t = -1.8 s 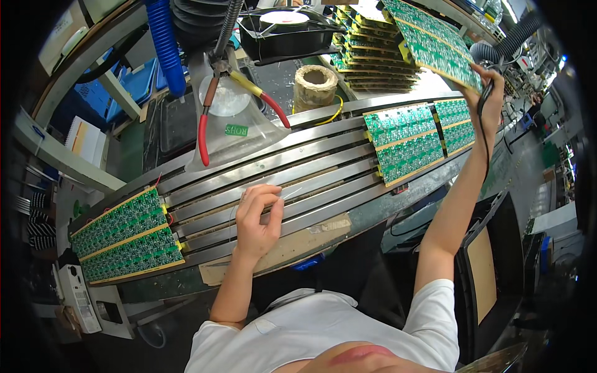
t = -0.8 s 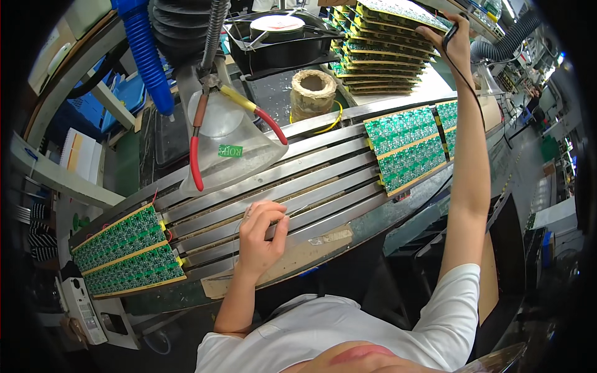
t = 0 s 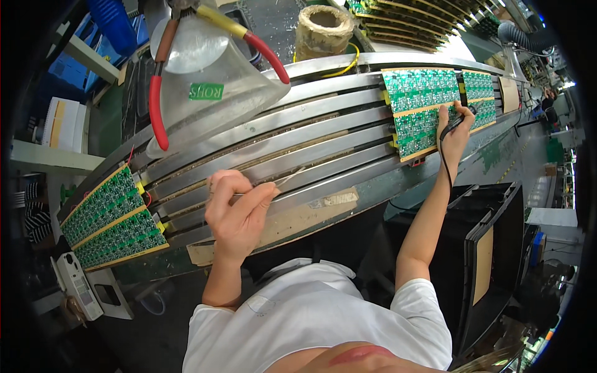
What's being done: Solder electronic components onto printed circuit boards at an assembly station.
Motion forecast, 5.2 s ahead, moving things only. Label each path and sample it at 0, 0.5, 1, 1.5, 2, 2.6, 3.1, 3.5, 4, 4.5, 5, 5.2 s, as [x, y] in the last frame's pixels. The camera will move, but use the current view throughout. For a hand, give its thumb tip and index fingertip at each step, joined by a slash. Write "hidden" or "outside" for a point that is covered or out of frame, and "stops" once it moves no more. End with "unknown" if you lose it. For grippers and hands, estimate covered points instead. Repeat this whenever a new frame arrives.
green circuit board panel: [423, 109] [331, 135] [277, 154] stops
black soldering iron: [462, 117] [421, 122] [394, 168] [333, 158] [300, 172] [285, 187] [289, 178] [289, 178] [334, 167] [313, 176] [304, 185] [308, 187]
thin silver solder wire: [285, 181] [248, 178] [216, 154] [204, 160] [207, 177] [213, 174] [215, 169] [209, 164] [242, 169] stops
left hand: [267, 187]/[269, 185] [232, 193]/[229, 189] [208, 171]/[205, 173] [195, 177]/[192, 177] [194, 192]/[190, 192] [200, 190]/[197, 189] [202, 185]/[201, 184] [197, 184]/[194, 181] [229, 187]/[225, 186] stops
right hand: [441, 107]/[456, 109] [372, 140]/[398, 132] [385, 211]/[391, 195] [353, 179]/[343, 149] [315, 190]/[310, 170] [290, 203]/[291, 188] [296, 199]/[298, 180] [299, 199]/[300, 178] [348, 187]/[343, 167] [321, 195]/[321, 179] [307, 204]/[310, 189] [315, 209]/[316, 192]

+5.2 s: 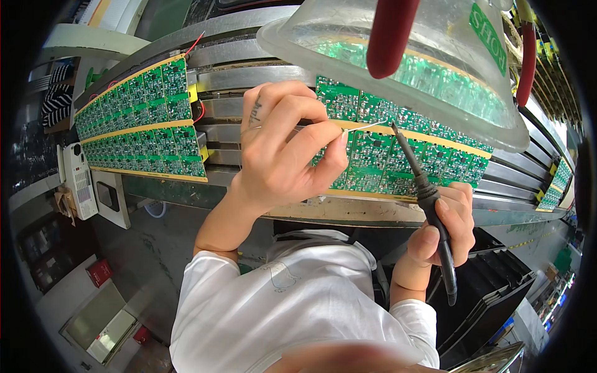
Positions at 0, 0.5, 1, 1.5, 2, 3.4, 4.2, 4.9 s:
green circuit board panel: [406, 133] [406, 133] [406, 133] [406, 133] [403, 133] [359, 129] [350, 125] [350, 125]
black soldering iron: [427, 196] [413, 195] [439, 183] [438, 179] [467, 173] [462, 165] [407, 129] [417, 151]
thin silver solder wire: [362, 127] [352, 120] [367, 119] [358, 105] [355, 95] [332, 81] [313, 70] [302, 62]
left hand: [331, 140]/[334, 138] [327, 132]/[331, 126] [338, 128]/[344, 124] [328, 124]/[334, 118] [326, 108]/[341, 87] [303, 98]/[309, 95] [290, 90]/[288, 90] [282, 92]/[283, 89]
right hand: [423, 224]/[431, 205] [406, 224]/[417, 202] [443, 214]/[445, 190] [442, 209]/[443, 185] [472, 209]/[476, 174] [470, 182]/[471, 149] [406, 157]/[412, 135] [418, 187]/[427, 151]

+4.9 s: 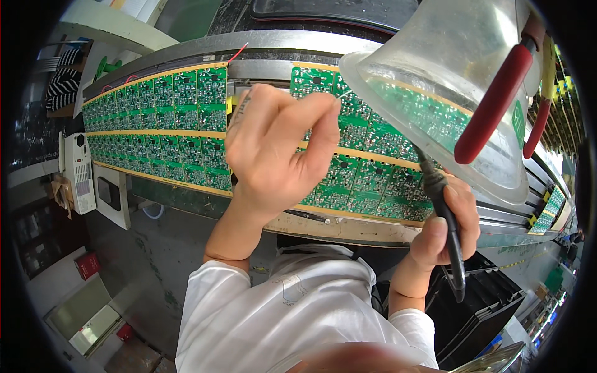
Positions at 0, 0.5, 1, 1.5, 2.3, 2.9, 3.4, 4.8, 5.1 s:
green circuit board panel: [375, 156] [375, 156] [375, 156] [375, 156] [375, 156] [375, 156] [375, 156] [384, 143] [361, 137]
black soldering iron: [434, 185] [453, 199] [435, 207] [424, 211] [432, 204] [424, 199] [421, 207] [446, 191] [429, 190]
thin silver solder wire: [346, 94] [367, 123] [366, 151] [370, 148] [358, 135] [363, 137] [366, 110] hidden hidden
left hand: [322, 119]/[328, 119] [342, 133]/[350, 132] [341, 152]/[348, 151] [340, 154]/[347, 153] [330, 139]/[332, 140] [338, 142]/[341, 144] [335, 144]/[342, 146] [267, 72]/[268, 70] [257, 65]/[260, 65]
right hand: [432, 216]/[442, 185] [459, 230]/[464, 197] [441, 236]/[440, 211] [421, 238]/[426, 218] [440, 239]/[439, 213] [428, 229]/[430, 205] [427, 238]/[430, 214] [423, 204]/[450, 197] [408, 204]/[430, 195]

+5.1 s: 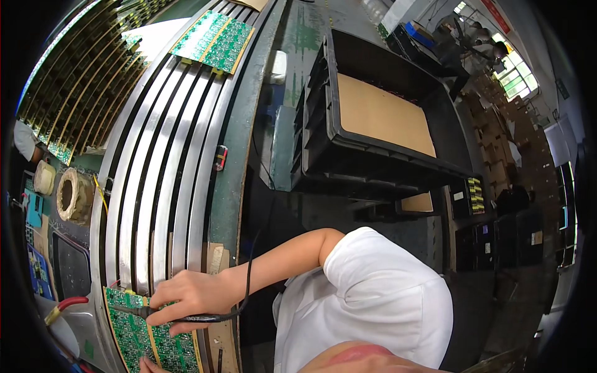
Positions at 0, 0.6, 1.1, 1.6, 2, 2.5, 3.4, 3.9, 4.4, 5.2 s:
black soldering iron: [157, 314] [152, 321] [158, 270] [161, 290] [155, 268] [149, 247] [137, 311] [140, 315] [139, 276] [143, 293]
thin silver solder wire: hidden hidden [147, 331] [154, 345] [145, 333] [143, 337] [130, 346] [130, 346] [133, 344] [127, 326]
left hand: [143, 356]/[142, 355] [161, 353]/[160, 350] [159, 352]/[154, 353] [165, 359]/[162, 361] [160, 349]/[155, 350] [155, 349]/[150, 352] [146, 358]/[142, 362] [145, 357]/[141, 360] [146, 353]/[139, 355] [139, 339]/[130, 339]
right hand: [173, 325]/[157, 320] [177, 332]/[169, 334] [179, 282]/[158, 266] [176, 292]/[160, 287] [169, 266]/[153, 263] [162, 240]/[143, 241] [150, 318]/[135, 307] [154, 322]/[135, 309] [154, 280]/[133, 270] [152, 300]/[139, 291]

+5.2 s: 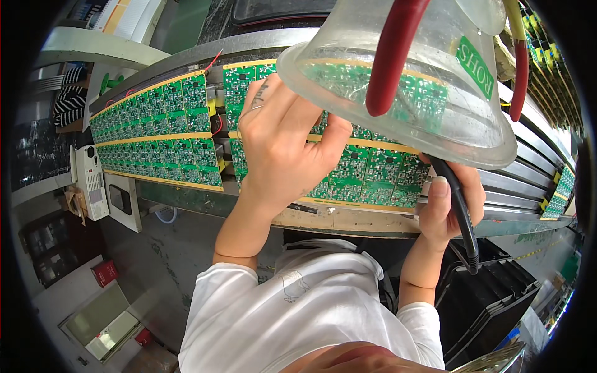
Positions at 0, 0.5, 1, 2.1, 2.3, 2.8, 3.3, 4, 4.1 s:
black soldering iron: [438, 165] [451, 167] [542, 195] [444, 197] [439, 191] [439, 185] [438, 186] [457, 202] [473, 200]
thin silver solder wire: [359, 98] [359, 96] hidden [357, 129] [358, 131] [360, 131] [367, 132] [376, 120] [384, 126]
left hand: [327, 109]/[338, 101] [326, 107]/[338, 98] [327, 114]/[340, 107] [329, 146]/[334, 142] [327, 146]/[331, 144] [330, 146]/[334, 145] [337, 145]/[340, 145] [329, 141]/[337, 137] [344, 139]/[355, 137]
right hand: [430, 178]/[436, 154] [448, 190]/[456, 152] [527, 228]/[543, 204] [448, 225]/[451, 200] [439, 218]/[444, 194] [440, 212]/[444, 187] [438, 212]/[443, 187] [454, 230]/[458, 206] [473, 229]/[475, 206]

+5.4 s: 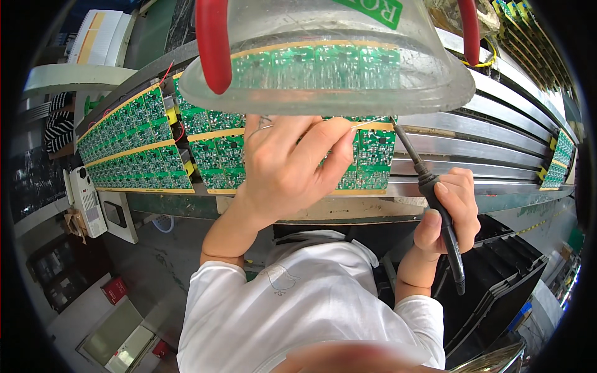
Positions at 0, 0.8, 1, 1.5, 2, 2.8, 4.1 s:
green circuit board panel: [291, 128] [291, 128] [291, 128] [291, 128] [291, 128] [291, 128] [333, 119]
black soldering iron: [429, 186] [454, 178] [445, 181] [483, 163] [479, 152] [522, 165] [440, 164]
thin silver solder wire: [367, 121] [370, 89] [371, 88] [369, 88] [358, 80] [355, 79] hidden
left hand: [333, 135]/[342, 132] [337, 110]/[342, 106] [336, 109]/[341, 107] [332, 109]/[343, 100] [326, 106]/[333, 95] [317, 106]/[326, 95] [257, 149]/[254, 153]
right hand: [425, 208]/[431, 189] [465, 206]/[463, 183] [451, 206]/[449, 186] [487, 198]/[485, 168] [486, 174]/[481, 136] [520, 205]/[532, 164] [360, 184]/[410, 178]

